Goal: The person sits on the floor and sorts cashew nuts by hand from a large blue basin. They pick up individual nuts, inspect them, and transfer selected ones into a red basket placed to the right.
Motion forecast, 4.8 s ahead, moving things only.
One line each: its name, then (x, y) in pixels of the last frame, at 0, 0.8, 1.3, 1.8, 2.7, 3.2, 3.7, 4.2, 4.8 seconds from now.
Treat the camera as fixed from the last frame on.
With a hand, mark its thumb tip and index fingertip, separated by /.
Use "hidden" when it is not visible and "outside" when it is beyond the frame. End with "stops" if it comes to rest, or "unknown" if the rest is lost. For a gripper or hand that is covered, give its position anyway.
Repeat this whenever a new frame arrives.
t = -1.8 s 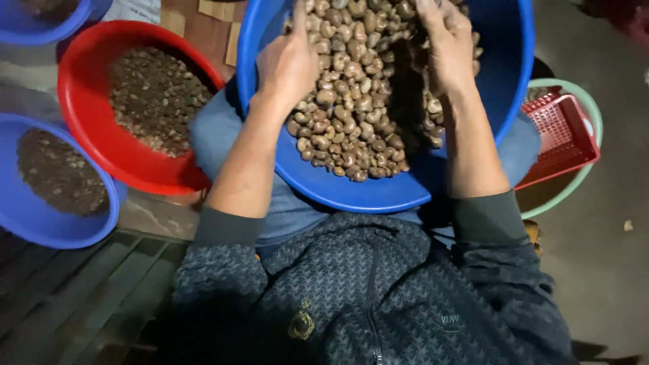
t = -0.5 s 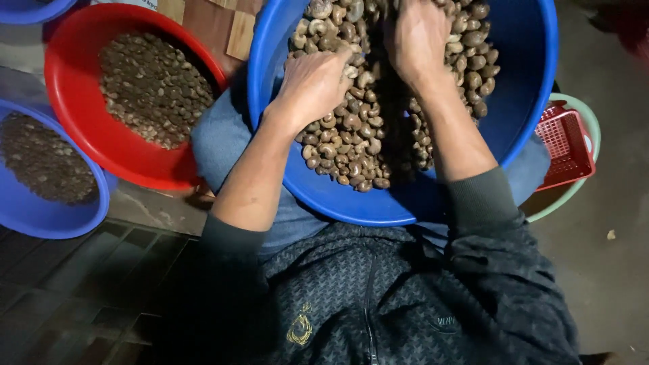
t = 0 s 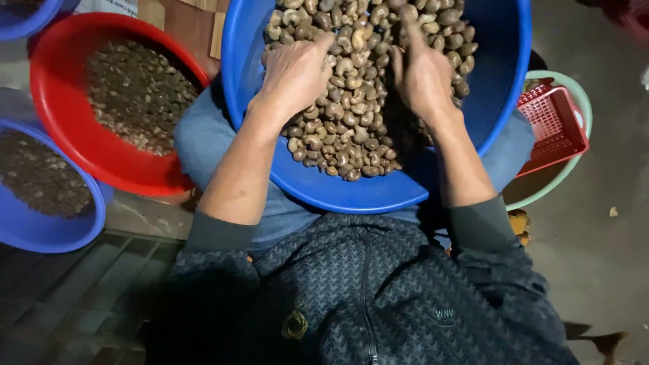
handful of cashew nuts: hidden hidden hidden hidden (320, 82) (325, 70) (338, 78) (337, 74) (324, 71)
handful of cashew nuts: hidden hidden hidden hidden (430, 67) (415, 54) hidden hidden (377, 69)
left hand: (317, 63)/(328, 39) (330, 62)/(342, 26) (352, 28)/(357, 18) (357, 22)/outside (326, 63)/(333, 64) (342, 75)/(344, 64) (338, 82)/(341, 60) (336, 79)/(339, 70) (343, 68)/(337, 60)
right hand: (398, 50)/(408, 7) (373, 32)/(363, 5) (402, 90)/(395, 78) (415, 49)/(412, 48) (466, 34)/(422, 34) (387, 47)/(389, 49) (381, 46)/(374, 27) (390, 60)/(393, 48) (357, 67)/(363, 59)

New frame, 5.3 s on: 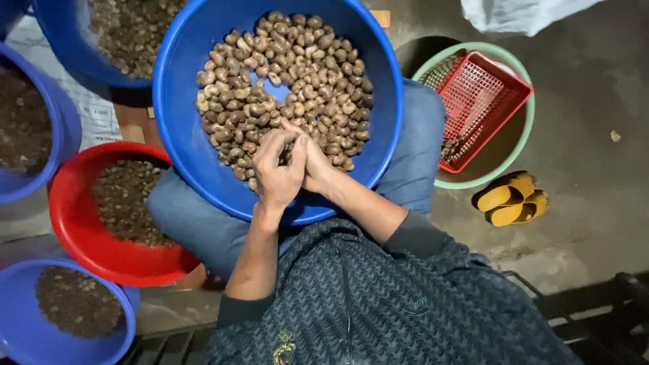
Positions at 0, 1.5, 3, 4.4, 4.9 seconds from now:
left hand: (301, 133)/(301, 138) (282, 166)/(282, 157) (257, 137)/(254, 132) (275, 153)/(252, 120) (197, 116)/(186, 103)
right hand: (288, 126)/(281, 140) (430, 82)/(428, 65) (304, 87)/(289, 73) (459, 111)/(454, 113) (459, 62)/(460, 48)

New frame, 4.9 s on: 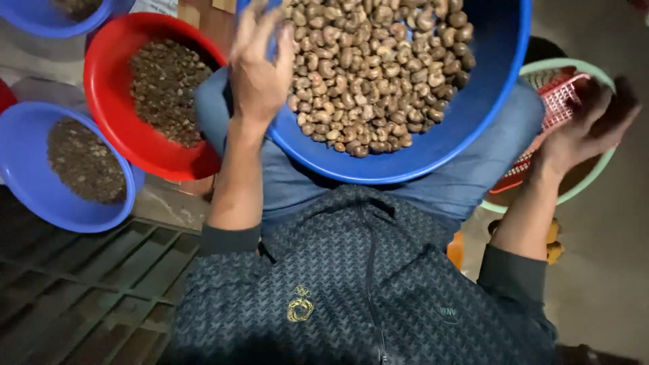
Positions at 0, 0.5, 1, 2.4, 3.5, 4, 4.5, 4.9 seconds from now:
left hand: (289, 32)/(283, 11) (247, 9)/outside (267, 21)/(265, 7) (288, 44)/(293, 26) (272, 42)/(287, 13) (249, 35)/(264, 28) (249, 36)/(260, 28) (261, 41)/(268, 22)
right hand: (607, 92)/(617, 77) (282, 52)/(282, 4) (355, 71)/(367, 25) (324, 112)/(325, 72) (349, 112)/(351, 80) (295, 117)/(278, 86) (326, 98)/(337, 60) (290, 110)/(285, 70)

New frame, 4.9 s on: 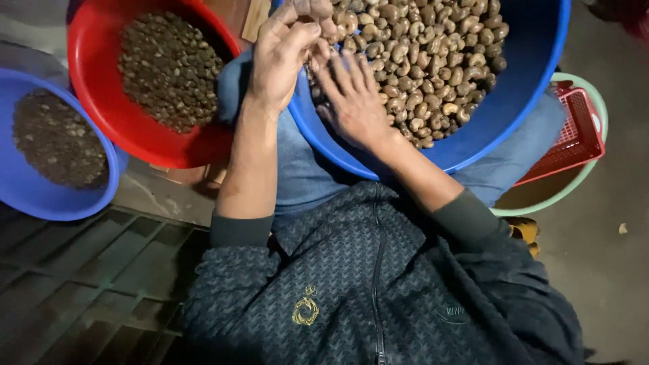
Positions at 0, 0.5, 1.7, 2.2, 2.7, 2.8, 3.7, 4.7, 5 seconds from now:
handful of cashew nuts: hidden hidden hidden (353, 37) hidden hidden hidden (341, 20) (295, 20)
left hand: (314, 30)/(326, 10) (324, 42)/(346, 40) (369, 62)/(383, 48) (355, 16)/(368, 16) (357, 42)/(371, 38) (359, 41)/(363, 38) (325, 45)/(305, 4) outside outside
right hand: (316, 105)/(318, 63) (360, 140)/(370, 104) (416, 49)/(422, 30) (415, 46)/(413, 27) (488, 43)/(467, 35) (494, 37)/(467, 41) (403, 28)/outside (411, 36)/(412, 21) (374, 33)/(368, 14)

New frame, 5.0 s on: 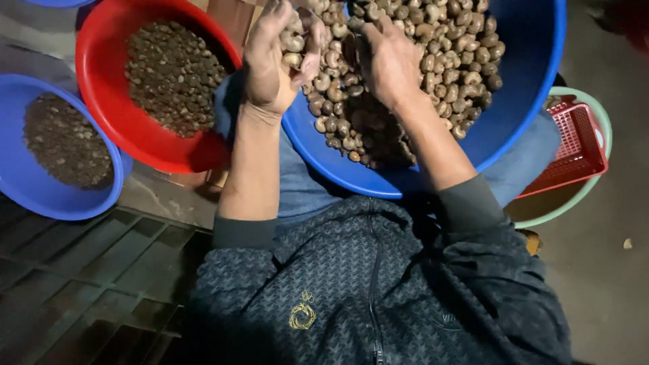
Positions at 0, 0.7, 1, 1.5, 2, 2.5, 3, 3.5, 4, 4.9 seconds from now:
handful of cashew nuts: (293, 43) (331, 45) hidden hidden hidden (327, 56) (280, 47) (279, 45) (280, 48) (314, 45)
handful of cashew nuts: hidden (391, 39) (444, 72) (428, 88) (424, 87) (407, 71) hidden hidden hidden hidden
left hand: (280, 6)/(308, 8) (340, 41)/(341, 27) (342, 35)/(318, 3) (340, 40)/(328, 24) (341, 48)/(329, 22) (346, 25)/(352, 12) (276, 17)/(300, 22) (275, 13)/(302, 23) (277, 14)/(295, 26) (323, 19)/(335, 15)
right hand: (373, 48)/(367, 30) (368, 35)/(369, 33) (473, 48)/(448, 47) (436, 57)/(422, 53) (426, 60)/(416, 58) (401, 61)/(397, 57) (334, 83)/(333, 75) (341, 110)/(334, 96) (371, 42)/(378, 2) (359, 39)/(350, 2)

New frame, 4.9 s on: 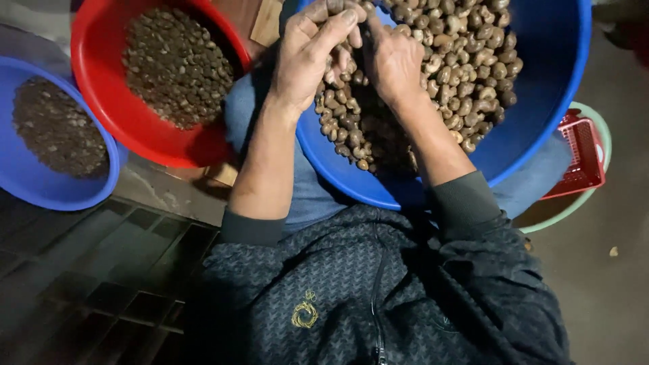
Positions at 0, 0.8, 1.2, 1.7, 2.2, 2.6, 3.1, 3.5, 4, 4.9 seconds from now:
handful of cashew nuts: (337, 46) (384, 7) (378, 9) hidden hidden hidden hidden hidden hidden hidden
handful of cashew nuts: hidden (463, 63) (467, 60) (471, 56) (475, 53) (486, 57) hidden hidden hidden hidden
left hand: (349, 19)/(362, 16) (391, 16)/outside (383, 14)/outside (391, 8)/outside unknown
right hand: (376, 40)/(371, 1) (489, 21)/(472, 37) (411, 55)/(406, 27) (432, 38)/outside (464, 42)/(469, 26) (474, 44)/(479, 29) (452, 65)/(462, 31) (435, 83)/(437, 61) (401, 93)/(399, 74) (419, 39)/(417, 10)

